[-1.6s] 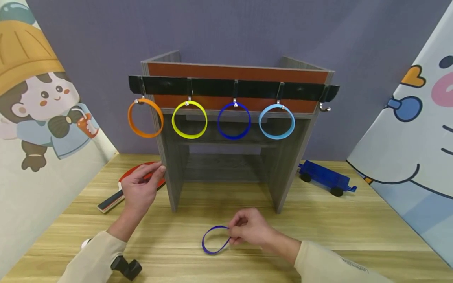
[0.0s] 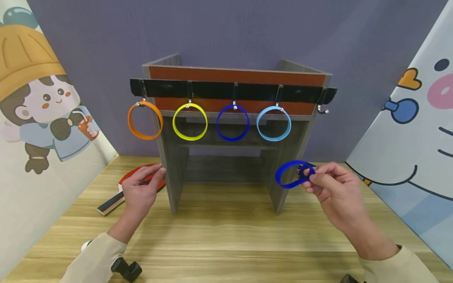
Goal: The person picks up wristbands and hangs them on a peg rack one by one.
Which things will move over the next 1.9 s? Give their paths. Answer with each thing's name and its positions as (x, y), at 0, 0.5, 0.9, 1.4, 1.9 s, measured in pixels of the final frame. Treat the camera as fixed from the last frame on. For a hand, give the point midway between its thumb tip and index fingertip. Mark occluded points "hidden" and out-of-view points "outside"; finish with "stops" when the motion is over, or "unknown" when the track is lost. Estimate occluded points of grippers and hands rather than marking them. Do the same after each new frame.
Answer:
dark blue wristband: (294, 175) (318, 134) (319, 122) (316, 122) (313, 125)
right hand: (317, 176) (337, 145) (337, 134) (334, 133) (326, 135)

